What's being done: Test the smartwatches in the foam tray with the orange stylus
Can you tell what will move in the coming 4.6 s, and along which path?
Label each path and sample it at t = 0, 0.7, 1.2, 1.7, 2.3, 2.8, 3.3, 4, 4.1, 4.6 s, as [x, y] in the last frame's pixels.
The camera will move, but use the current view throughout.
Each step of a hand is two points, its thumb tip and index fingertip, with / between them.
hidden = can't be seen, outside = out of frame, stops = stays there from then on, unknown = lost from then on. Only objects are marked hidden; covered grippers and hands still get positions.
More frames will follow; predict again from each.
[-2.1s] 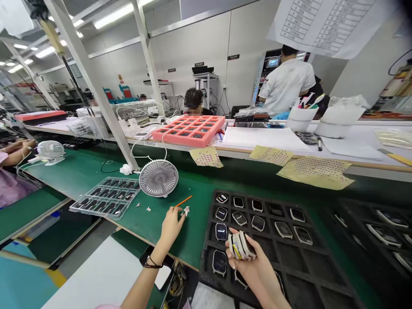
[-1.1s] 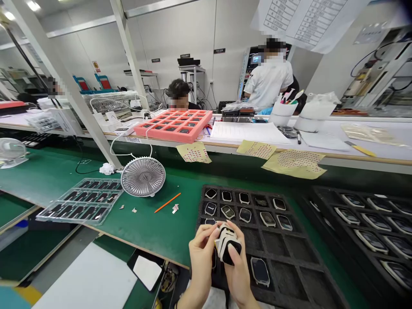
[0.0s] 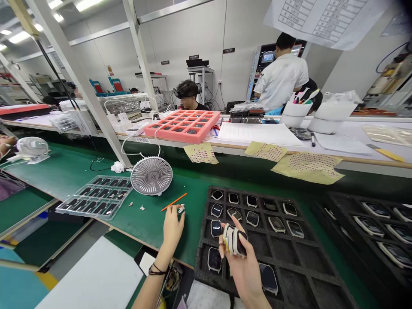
stack of silver smartwatches with yellow tab: [234, 240] [236, 243] [236, 252] [234, 254] [224, 257] [229, 247] [235, 238] [241, 240] [242, 241] [246, 240]
left hand: [185, 211]/[184, 208] [222, 239]/[224, 241] [226, 255]/[231, 261] [224, 258]/[230, 262] [196, 210]/[193, 212] [186, 207]/[184, 211] [225, 229]/[228, 225] [234, 229]/[236, 226] [234, 229]/[237, 227] [233, 236]/[241, 229]
right hand: [239, 231]/[236, 215] [236, 230]/[224, 227] [234, 236]/[223, 239] [232, 238]/[222, 242] [225, 241]/[211, 235] [233, 234]/[220, 225] [244, 234]/[241, 219] [243, 237]/[245, 224] [244, 238]/[247, 224] [248, 238]/[251, 223]

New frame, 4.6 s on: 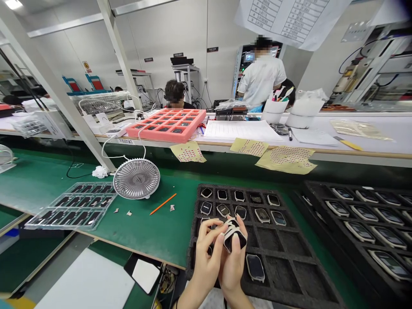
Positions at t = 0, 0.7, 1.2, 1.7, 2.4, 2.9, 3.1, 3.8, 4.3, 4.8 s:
stack of silver smartwatches with yellow tab: [234, 236] [227, 232] [225, 233] [217, 245] [216, 259] [216, 260] [216, 260] [227, 234] [224, 238] [229, 245]
left hand: [221, 234]/[228, 225] [172, 210]/[174, 207] [174, 209]/[176, 210] [209, 229]/[216, 227] [216, 250]/[217, 246] [217, 254]/[214, 234] [218, 255]/[215, 236] [218, 243]/[234, 229] [223, 240]/[236, 227] [231, 256]/[234, 238]
right hand: [235, 233]/[238, 218] [232, 225]/[233, 211] [230, 224]/[228, 211] [219, 228]/[208, 231] [216, 236]/[204, 248] [215, 238]/[205, 251] [215, 239]/[206, 250] [219, 229]/[225, 208] [224, 233]/[230, 209] [226, 245]/[218, 220]

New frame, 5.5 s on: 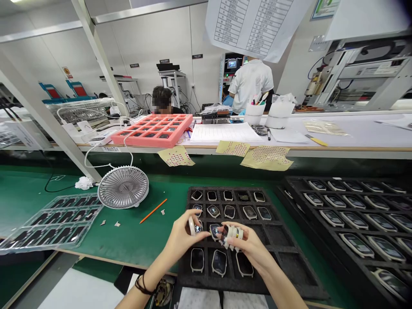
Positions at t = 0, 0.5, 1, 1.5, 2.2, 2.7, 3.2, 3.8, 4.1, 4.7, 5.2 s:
stack of silver smartwatches with yellow tab: [233, 236] [243, 244] [246, 246] stops
left hand: [209, 233]/[202, 213] [199, 216]/[205, 205] [203, 213]/[214, 206] [187, 208]/[198, 203] [183, 223]/[198, 214] [185, 221]/[200, 214] [180, 240]/[199, 229] [184, 233]/[199, 220] [182, 240]/[202, 228] [199, 237]/[217, 233] [185, 232]/[200, 228]
right hand: [226, 239]/[222, 225] [237, 245]/[234, 231] [241, 248]/[236, 232] stops

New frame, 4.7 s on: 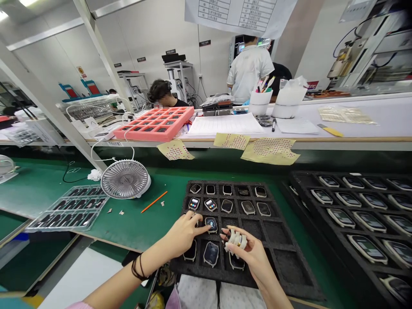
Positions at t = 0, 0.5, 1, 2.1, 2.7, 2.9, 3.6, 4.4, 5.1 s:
stack of silver smartwatches with yellow tab: [236, 241] [236, 241] [236, 240] [267, 241] [255, 232] hidden hidden hidden hidden
stack of silver smartwatches with dark screens: hidden hidden hidden hidden hidden hidden [237, 255] [224, 248] [201, 244]
left hand: [192, 229]/[210, 226] [180, 223]/[195, 220] [199, 233]/[214, 225] [267, 255]/[278, 231] [259, 247]/[262, 221] [273, 285]/[271, 249] [233, 268]/[237, 249] [223, 262]/[232, 237] [203, 253]/[209, 238]
right hand: [228, 243]/[227, 228] [229, 244]/[227, 227] [228, 243]/[227, 227] [268, 236]/[257, 225] [267, 220]/[259, 209] [269, 222]/[261, 213] [266, 275]/[259, 269] [264, 262]/[258, 264] [255, 261]/[247, 258]

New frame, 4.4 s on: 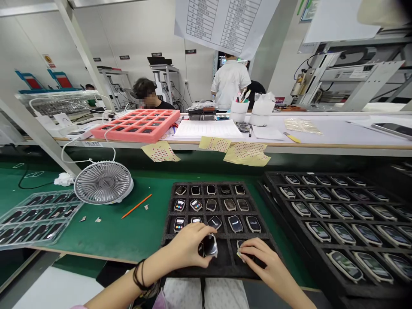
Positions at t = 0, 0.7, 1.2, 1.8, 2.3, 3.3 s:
stack of silver smartwatches with dark screens: [209, 245] [187, 244] [177, 254] [181, 240] [182, 239] [189, 235]
small scrap of sticker sheet: [146, 207] [146, 207] [146, 207] [146, 207] [146, 207] [149, 216]
left hand: [208, 259]/[216, 234] [188, 253]/[194, 238] [174, 265]/[183, 249] [179, 258]/[184, 236] [166, 252]/[170, 225] [152, 210]/[154, 212]
right hand: [244, 253]/[239, 256] [236, 254]/[229, 252] [193, 250]/[185, 242] [176, 242]/[176, 227] [181, 232]/[176, 228] [191, 224]/[186, 219]

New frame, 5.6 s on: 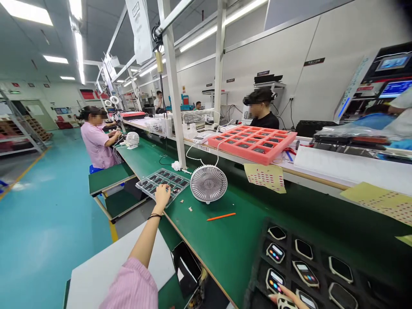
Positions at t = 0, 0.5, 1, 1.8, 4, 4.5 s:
left hand: [170, 189]/[170, 189] [178, 188]/[175, 185] [191, 196]/[189, 198] [300, 295]/[294, 297] [178, 184]/[176, 182] [294, 281]/[294, 282]

